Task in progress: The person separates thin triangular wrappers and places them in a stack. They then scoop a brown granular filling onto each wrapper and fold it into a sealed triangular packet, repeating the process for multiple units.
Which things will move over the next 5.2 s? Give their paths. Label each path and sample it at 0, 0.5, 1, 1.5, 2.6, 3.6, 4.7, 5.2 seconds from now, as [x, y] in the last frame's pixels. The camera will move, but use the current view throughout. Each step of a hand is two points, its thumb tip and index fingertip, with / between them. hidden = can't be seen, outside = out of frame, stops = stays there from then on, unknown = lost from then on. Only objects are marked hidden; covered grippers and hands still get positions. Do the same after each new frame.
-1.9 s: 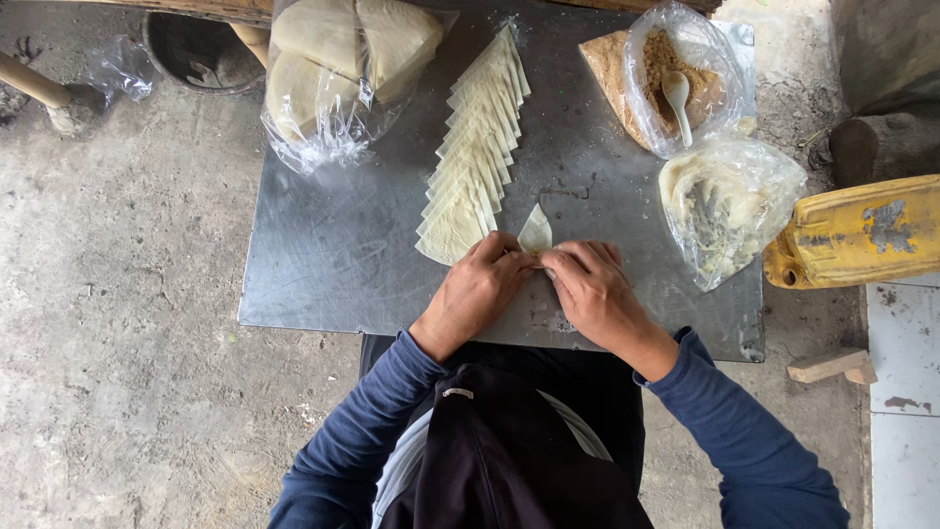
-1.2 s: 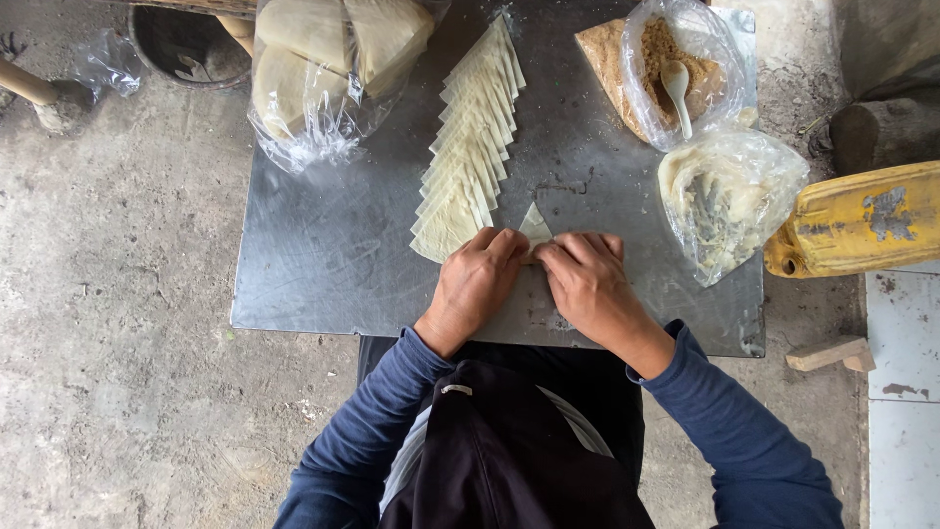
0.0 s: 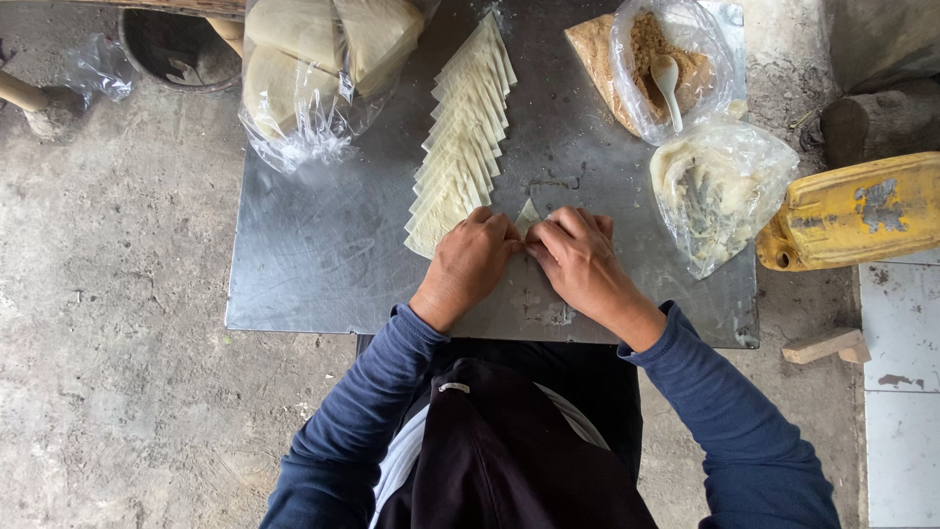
thin triangular pastry wrapper: [526, 225] [527, 222] [525, 222] [526, 222] [529, 194] hidden hidden hidden
thin triangular pastry wrapper: hidden hidden hidden hidden hidden [450, 249] [433, 252] [504, 182]
left hand: [518, 247]/[510, 236] [517, 235]/[511, 227] [514, 232]/[509, 221] [505, 236]/[512, 217] [486, 219]/[487, 191] [422, 255]/[412, 246] [421, 241]/[407, 226] [429, 238]/[421, 229]
right hand: [531, 251]/[534, 241] [531, 246]/[533, 236] [533, 241]/[535, 231] [534, 240]/[534, 225] [538, 214]/[535, 188] [515, 302]/[520, 271] [431, 285]/[440, 247] [513, 173]/[516, 178]

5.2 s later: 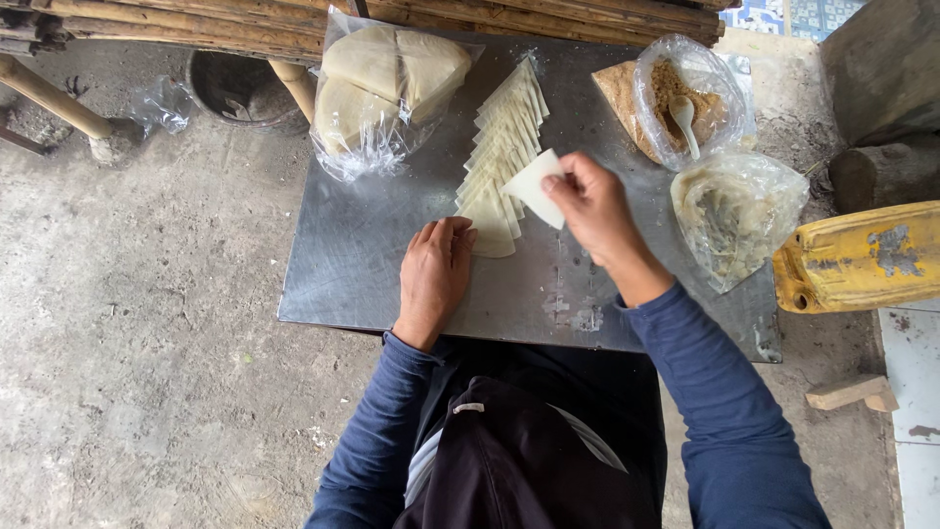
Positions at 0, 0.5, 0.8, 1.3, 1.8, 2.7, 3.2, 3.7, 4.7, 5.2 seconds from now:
thin triangular pastry wrapper: [538, 187] [557, 236] [556, 242] stops
white plastic spoon: [684, 122] [684, 122] [684, 122] [691, 118] [704, 116] [711, 117] [704, 119] [696, 123] [583, 239] [578, 245]
left hand: [470, 232]/[463, 224] [528, 252]/[519, 238] [540, 252]/[526, 237] [542, 253]/[530, 237] [539, 252]/[530, 239] [537, 252]/[527, 241] [535, 252]/[525, 240] [533, 250]/[523, 238] [524, 245]/[519, 235] [523, 246]/[519, 235]
right hand: [546, 180]/[548, 185] [560, 267]/[557, 254] [551, 279]/[554, 260] [689, 152]/[704, 139] [724, 137]/[725, 134] [741, 141]/[736, 138] [737, 138]/[733, 136] [723, 146]/[717, 141] [617, 261]/[609, 254] [615, 267]/[603, 258]

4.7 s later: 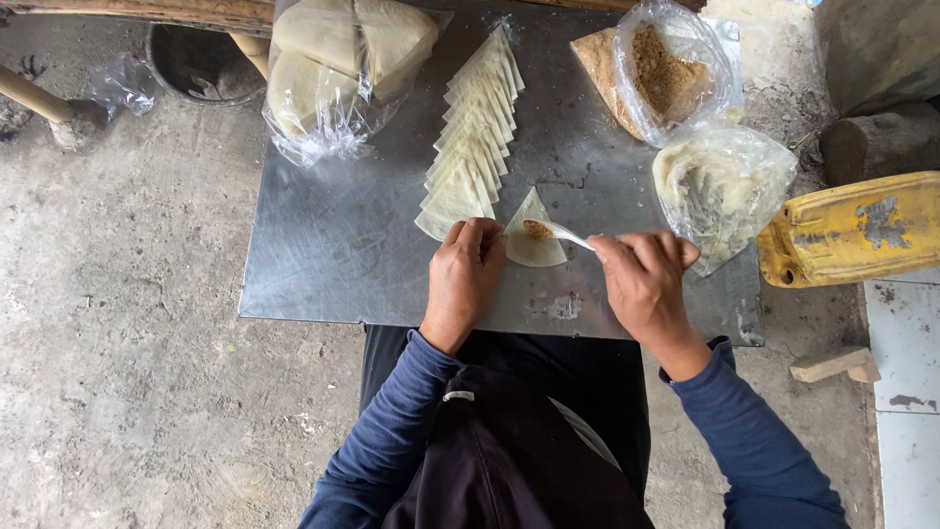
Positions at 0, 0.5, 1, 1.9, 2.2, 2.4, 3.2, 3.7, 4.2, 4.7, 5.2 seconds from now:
thin triangular pastry wrapper: [533, 235] [533, 235] [533, 235] [536, 231] [532, 229] [534, 227] [533, 225] [534, 219] stops
white plastic spoon: [560, 232] [555, 239] [709, 104] [675, 99] stops
left hand: [500, 238]/[494, 228] [499, 239]/[495, 227] [498, 234]/[499, 225] [519, 248]/[516, 236] [520, 252]/[521, 239] [521, 253]/[524, 240] [526, 267]/[528, 242] [522, 230]/[522, 223] [528, 247]/[524, 233] [527, 233]/[521, 222] [527, 226]/[521, 219]
right hand: [598, 253]/[590, 245] [596, 259]/[582, 251] [746, 156]/[737, 144] [561, 260]/[549, 246] [544, 258]/[540, 244] [541, 261]/[540, 248] [543, 254]/[539, 243] [546, 236]/[543, 221] [538, 244]/[538, 239] [539, 242]/[543, 236] [544, 233]/[548, 225]

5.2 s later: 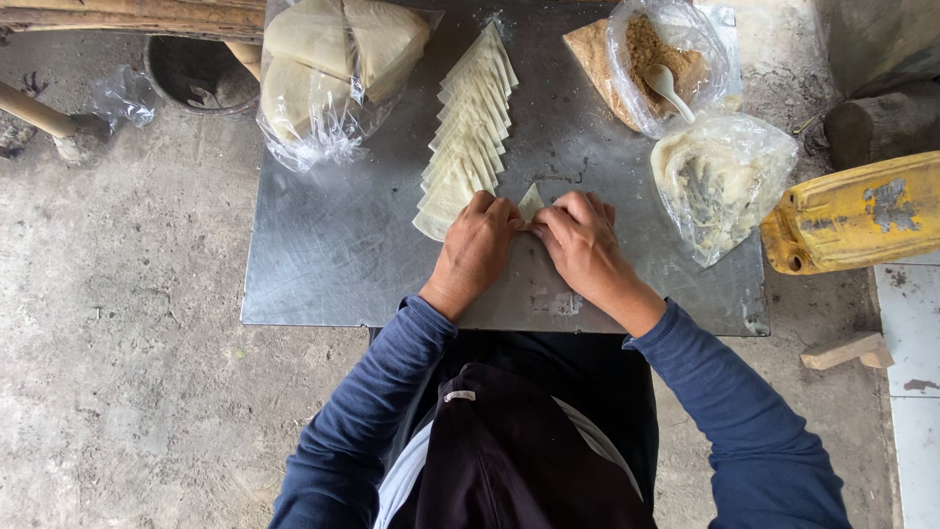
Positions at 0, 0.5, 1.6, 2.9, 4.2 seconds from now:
thin triangular pastry wrapper: [529, 212] [529, 210] [532, 203] [528, 178] hidden
left hand: [518, 224]/[512, 217] [516, 222]/[510, 211] [515, 213]/[515, 203] [468, 184]/[464, 163] [422, 223]/[414, 213]
right hand: [536, 231]/[539, 223] [542, 225]/[542, 215] [542, 217]/[540, 197] [537, 198]/[528, 159] [524, 303]/[521, 281]

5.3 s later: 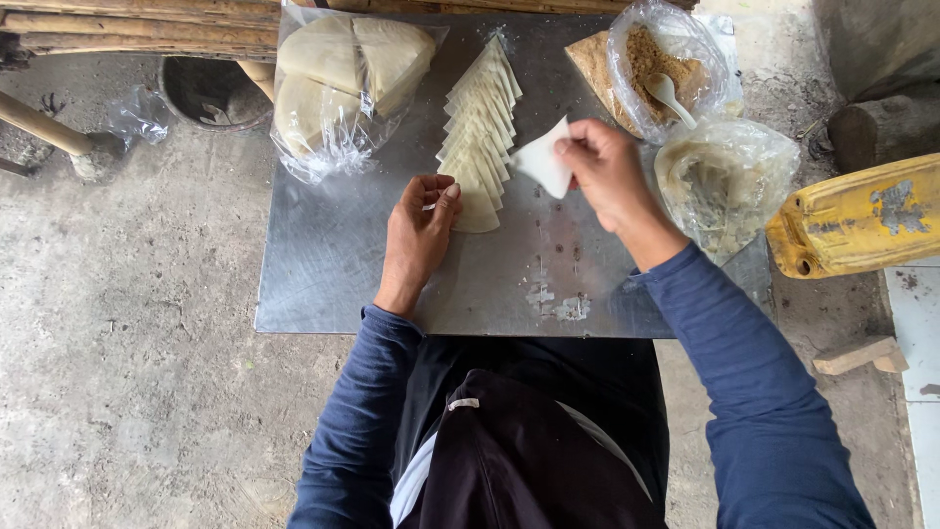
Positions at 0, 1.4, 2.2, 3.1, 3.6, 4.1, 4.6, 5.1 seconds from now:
thin triangular pastry wrapper: [545, 159] [544, 217] stops
white plastic spoon: [668, 96] [670, 92] [676, 98] [568, 214] [563, 220] [670, 119] [672, 93] [672, 93]
left hand: [453, 188]/[449, 184] [522, 230]/[515, 219] [518, 229]/[514, 220] [517, 230]/[510, 220] [517, 232]/[511, 220] [516, 226]/[509, 215] [519, 225]/[515, 212] [530, 228]/[528, 212]
right hand: [560, 144]/[557, 144] [677, 119]/[690, 110] [708, 114]/[706, 116] [608, 228]/[606, 223] [608, 230]/[601, 227] [723, 163]/[718, 166] [596, 224]/[590, 195] [568, 232]/[553, 220]

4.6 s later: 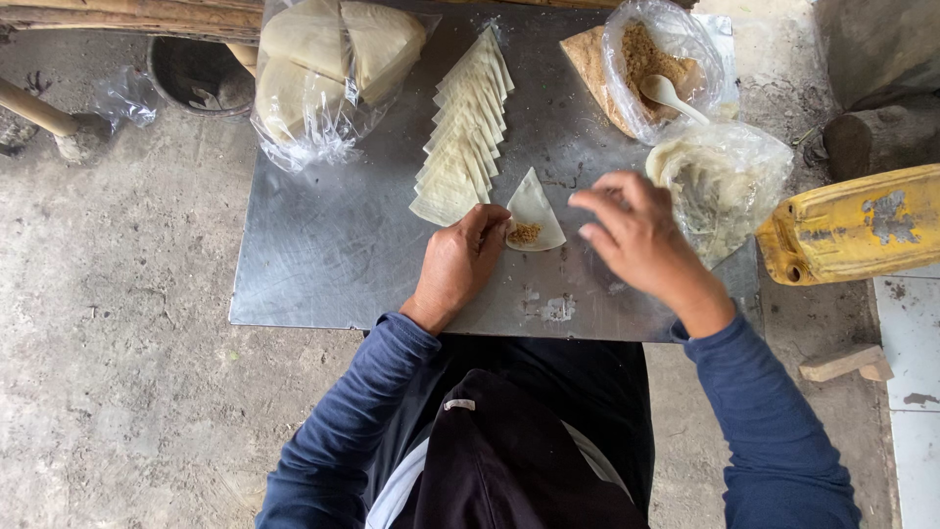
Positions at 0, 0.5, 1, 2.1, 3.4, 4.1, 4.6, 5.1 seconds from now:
left hand: [505, 229]/[502, 216] [516, 232]/[514, 216] [516, 238]/[518, 228] [515, 246]/[518, 217] [512, 237]/[521, 217] [513, 234]/[522, 215] [516, 228]/[518, 213] [514, 223]/[511, 211]
right hand: [585, 230]/[580, 200] [555, 238]/[540, 225] [536, 246]/[535, 232] [528, 244]/[528, 217] [535, 245]/[533, 226] [535, 241]/[535, 229] [540, 225]/[540, 217] [535, 237]/[534, 222]

